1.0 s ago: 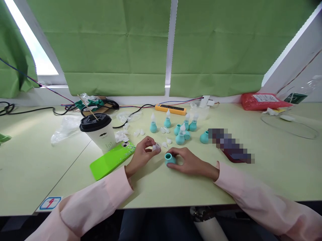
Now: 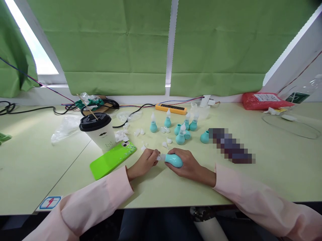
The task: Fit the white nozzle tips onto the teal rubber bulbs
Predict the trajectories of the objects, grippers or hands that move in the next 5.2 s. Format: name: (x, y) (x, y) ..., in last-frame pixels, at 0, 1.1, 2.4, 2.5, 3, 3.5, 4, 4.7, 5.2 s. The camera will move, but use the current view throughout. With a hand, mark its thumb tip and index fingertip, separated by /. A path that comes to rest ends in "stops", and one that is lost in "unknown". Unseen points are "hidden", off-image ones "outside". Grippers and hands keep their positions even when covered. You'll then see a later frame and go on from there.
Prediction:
teal rubber bulb: (174, 161) (175, 162) (178, 153) (178, 153) (180, 165) (178, 161) (153, 138) stops
translucent white nozzle: (162, 158) (165, 163) (172, 147) (172, 148) (172, 152) (174, 151) (153, 130) stops
white nozzle tip: (165, 145) (165, 145) (167, 142) (167, 143) (167, 147) (170, 146) (153, 126) stops
left hand: (159, 151)/(155, 164) (163, 154)/(158, 167) (166, 142)/(167, 141) (166, 142)/(166, 143) (165, 146)/(167, 147) (171, 149)/(167, 146) (154, 131)/(153, 125) (161, 149)/(165, 146) (168, 143)/(172, 132)
right hand: (168, 163)/(168, 158) (167, 174)/(168, 168) (170, 153)/(177, 158) (170, 153)/(178, 159) (166, 157)/(174, 162) (168, 156)/(168, 154) (175, 147)/(176, 147) (187, 140)/(184, 131) (188, 139)/(186, 132)

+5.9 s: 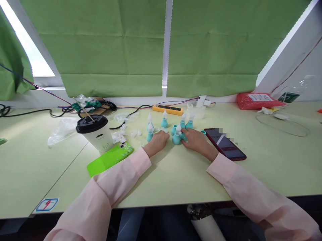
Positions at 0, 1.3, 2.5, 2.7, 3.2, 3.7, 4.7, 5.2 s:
translucent white nozzle: hidden (167, 135) (166, 148) (166, 150) (167, 148) (167, 147) (166, 148) (165, 147)
left hand: (164, 140)/(166, 141) (166, 141)/(171, 135) (163, 148)/(162, 145) (163, 149)/(163, 147) (164, 148)/(165, 147) (163, 148)/(164, 145) (165, 153)/(169, 145) (165, 152)/(165, 144)
right hand: (183, 140)/(182, 132) (182, 140)/(181, 132) (168, 151)/(167, 150) (167, 151)/(166, 150) (167, 153)/(165, 147) (168, 151)/(167, 145) (170, 147)/(168, 144) (170, 146)/(167, 144)

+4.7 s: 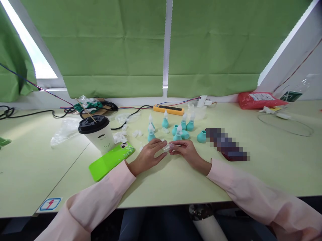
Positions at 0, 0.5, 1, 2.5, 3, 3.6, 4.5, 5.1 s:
teal rubber bulb: (186, 135) (186, 135) (186, 135) (185, 135) (188, 131) (176, 146) (175, 151) (177, 155)
left hand: (166, 153)/(170, 145) (166, 152)/(167, 143) (166, 154)/(167, 146) (164, 147)/(166, 140) (164, 148)/(167, 139) (164, 152)/(165, 146) (164, 154)/(166, 150) (164, 158)/(172, 154)
right hand: (171, 147)/(169, 144) (171, 145)/(168, 144) (171, 146)/(169, 146) (186, 139)/(183, 132) (190, 140)/(191, 127) (175, 152)/(173, 142) (171, 155)/(167, 146) (171, 155)/(166, 151)

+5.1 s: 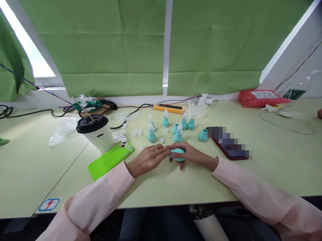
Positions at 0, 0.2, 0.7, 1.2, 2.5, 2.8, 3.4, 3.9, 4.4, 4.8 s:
teal rubber bulb: (151, 137) (151, 137) (151, 137) (151, 137) (151, 137) (151, 137) (151, 137) (151, 137) (144, 134) (135, 136)
teal rubber bulb: (178, 155) (177, 154) (178, 154) (178, 153) (178, 155) (177, 155) (191, 138) (192, 135) (192, 137) (193, 139)
translucent white nozzle: (151, 130) (151, 130) (151, 130) (151, 130) (151, 130) (151, 130) (151, 130) (151, 130) (142, 129) (137, 130)
white nozzle tip: (151, 125) (151, 125) (151, 125) (151, 125) (151, 125) (151, 125) (151, 125) (151, 125) (140, 126) (138, 127)
translucent white nozzle: (168, 152) (165, 151) (166, 149) (167, 148) (167, 154) (166, 154) (191, 129) (192, 127) (193, 130) (195, 132)
white nozzle tip: (140, 133) (141, 132) (142, 129) (143, 126) (161, 152) (161, 152) (190, 123) (192, 123) (194, 124) (195, 125)
left hand: (164, 158)/(172, 153) (155, 145)/(158, 138) (137, 133)/(140, 127) (147, 131)/(146, 124) (160, 155)/(160, 150) (159, 156)/(161, 151) (158, 142)/(160, 137) (161, 148)/(168, 140) (162, 133)/(166, 127) (161, 131)/(165, 125)
right hand: (172, 155)/(166, 151) (172, 154)/(168, 151) (171, 153)/(169, 150) (171, 152)/(169, 148) (170, 158)/(167, 151) (169, 158)/(167, 152) (189, 134)/(190, 124) (191, 130)/(189, 118) (190, 132)/(188, 123) (189, 132)/(188, 119)

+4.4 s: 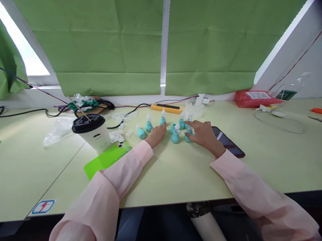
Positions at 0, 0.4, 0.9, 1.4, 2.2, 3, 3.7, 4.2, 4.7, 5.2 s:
teal rubber bulb: (141, 134) (132, 136) stops
translucent white nozzle: hidden hidden hidden (166, 138) (165, 151) stops
left hand: (159, 133)/(163, 127) (158, 131)/(163, 124) (162, 130)/(166, 131) (165, 142)/(169, 133) (162, 149)/(162, 147) (164, 151)/(165, 151) (163, 153)/(167, 151) (166, 157)/(167, 150) stops
right hand: (186, 132)/(185, 122) (186, 131)/(185, 119) (186, 130)/(187, 116) (171, 153)/(169, 138) (166, 155)/(166, 148) (168, 149)/(169, 151) (169, 147)/(171, 151) (168, 146)/(172, 152) (169, 147)/(171, 151) (170, 147)/(170, 150)

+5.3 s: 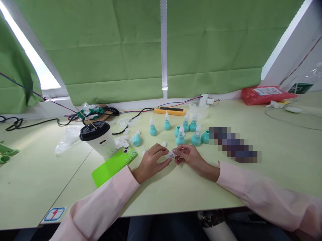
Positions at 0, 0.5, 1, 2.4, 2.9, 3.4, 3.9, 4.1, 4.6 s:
teal rubber bulb: (205, 137) (205, 137) (205, 137) (181, 155) (181, 154) (180, 159) (179, 160) (179, 160) (183, 151)
translucent white nozzle: (170, 155) (169, 154) (168, 151) (168, 152) (168, 154) (168, 158) (166, 159) (167, 159) (170, 146)
left hand: (171, 160)/(170, 155) (170, 156)/(169, 152) (165, 149)/(166, 148) (164, 149)/(164, 152) (168, 159)/(169, 151) (168, 162)/(167, 165) (169, 164)/(167, 169) (169, 162)/(166, 167) (164, 147)/(169, 140)
right hand: (175, 151)/(176, 154) (173, 155)/(174, 154) (207, 125)/(208, 117) (178, 158)/(176, 150) (177, 159)/(174, 153) (176, 165)/(173, 159) (174, 166)/(170, 159) (173, 166)/(170, 158) (175, 151)/(174, 150)

